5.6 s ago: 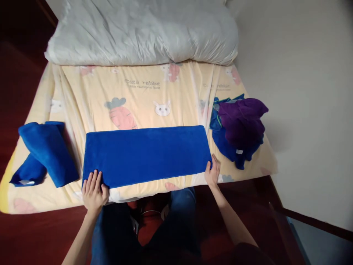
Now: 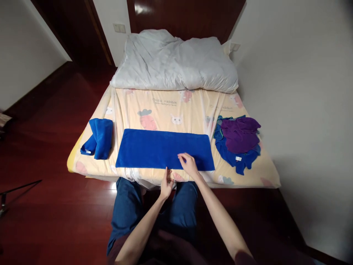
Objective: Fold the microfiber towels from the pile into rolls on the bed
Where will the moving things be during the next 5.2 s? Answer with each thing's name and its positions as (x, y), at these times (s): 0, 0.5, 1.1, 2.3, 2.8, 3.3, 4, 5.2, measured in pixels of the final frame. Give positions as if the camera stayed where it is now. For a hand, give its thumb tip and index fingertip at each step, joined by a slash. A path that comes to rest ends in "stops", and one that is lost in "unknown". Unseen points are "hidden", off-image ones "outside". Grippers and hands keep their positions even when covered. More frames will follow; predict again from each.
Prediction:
blue microfiber towel: (165, 149) (165, 149) (166, 150) (153, 143) (147, 131) (161, 169) (164, 168) (160, 152)
left hand: (174, 180)/(167, 167) (173, 178)/(167, 167) (172, 178)/(167, 167) (113, 139)/(114, 134) (61, 78)/(64, 70) (87, 161)/(92, 142) (134, 140)/(132, 131) (138, 171)/(137, 171)
right hand: (180, 156)/(176, 156) (168, 132)/(167, 131) (168, 128)/(166, 127) (187, 113)/(187, 108) (212, 100)/(213, 90) (224, 164)/(221, 147) (200, 141)/(204, 139) (180, 171)/(182, 170)

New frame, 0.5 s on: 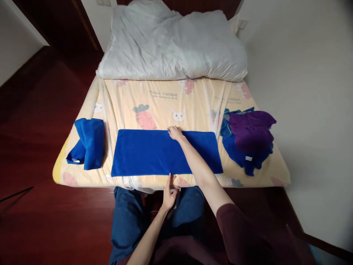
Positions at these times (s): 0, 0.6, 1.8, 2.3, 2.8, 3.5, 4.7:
blue microfiber towel: (167, 152) (167, 152) (154, 158) (148, 164) (172, 218) (171, 189) (161, 156)
left hand: (177, 186)/(170, 173) (177, 187)/(170, 173) (91, 170)/(95, 154) unknown
right hand: (169, 132)/(167, 129) (169, 126)/(167, 125) (203, 118)/(201, 108) (292, 111)/(270, 85) (294, 228)/(270, 181) (221, 156)/(223, 150) (185, 179)/(187, 177)

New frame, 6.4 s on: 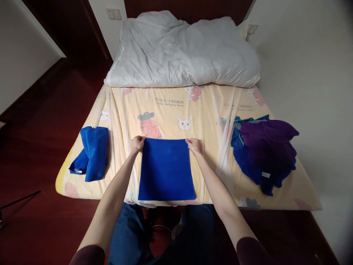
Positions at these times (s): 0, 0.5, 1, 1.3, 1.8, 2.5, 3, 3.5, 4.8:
left hand: (145, 138)/(144, 139) (147, 141)/(146, 140) (159, 148)/(158, 139) (156, 153)/(152, 143) (137, 225)/(138, 211) (136, 215)/(135, 201) (143, 199)/(143, 193) (140, 208)/(141, 197) (140, 201)/(143, 195)

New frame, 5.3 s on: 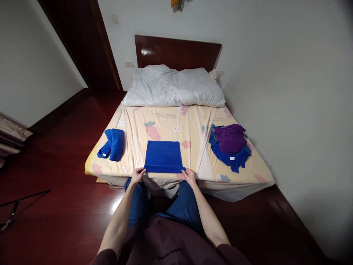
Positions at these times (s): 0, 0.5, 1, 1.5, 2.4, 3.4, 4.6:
left hand: (146, 169)/(146, 169) (146, 168)/(145, 168) (146, 167)/(144, 166) (153, 173)/(156, 165) (148, 169)/(154, 164) (145, 172)/(147, 170) (145, 168)/(144, 172)
right hand: (182, 171)/(182, 172) (182, 166)/(183, 167) (183, 166)/(185, 164) (178, 173)/(176, 164) (177, 170)/(173, 164) (186, 177)/(180, 170) (183, 169)/(183, 174)

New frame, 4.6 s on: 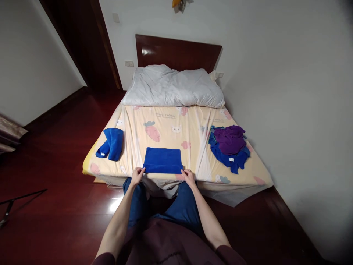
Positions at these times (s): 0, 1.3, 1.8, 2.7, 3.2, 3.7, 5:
blue microfiber towel: (163, 161) (163, 160) (163, 166) (163, 166) (163, 166) (163, 171) (162, 171)
left hand: (144, 168)/(143, 173) (148, 171)/(154, 164) (144, 177)/(149, 168) (144, 169)/(142, 166) (148, 174)/(152, 165) (143, 178)/(150, 170) (144, 170)/(144, 172)
right hand: (182, 170)/(183, 175) (177, 173)/(174, 165) (184, 179)/(180, 170) (182, 171)/(184, 168) (177, 175)/(174, 167) (183, 179)/(178, 172) (181, 170)/(180, 172)

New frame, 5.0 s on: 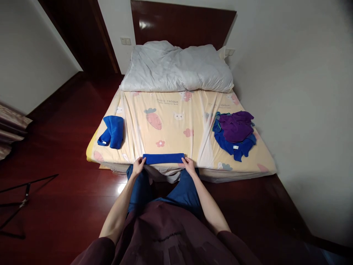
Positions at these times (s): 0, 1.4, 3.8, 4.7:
blue microfiber towel: (163, 158) (163, 157) (140, 143) (125, 135)
left hand: (146, 158)/(145, 159) (141, 167)/(141, 158) (129, 139)/(128, 135) (114, 125)/(111, 119)
right hand: (183, 158)/(182, 160) (182, 164)/(181, 156) (151, 156)/(150, 152) (130, 151)/(132, 144)

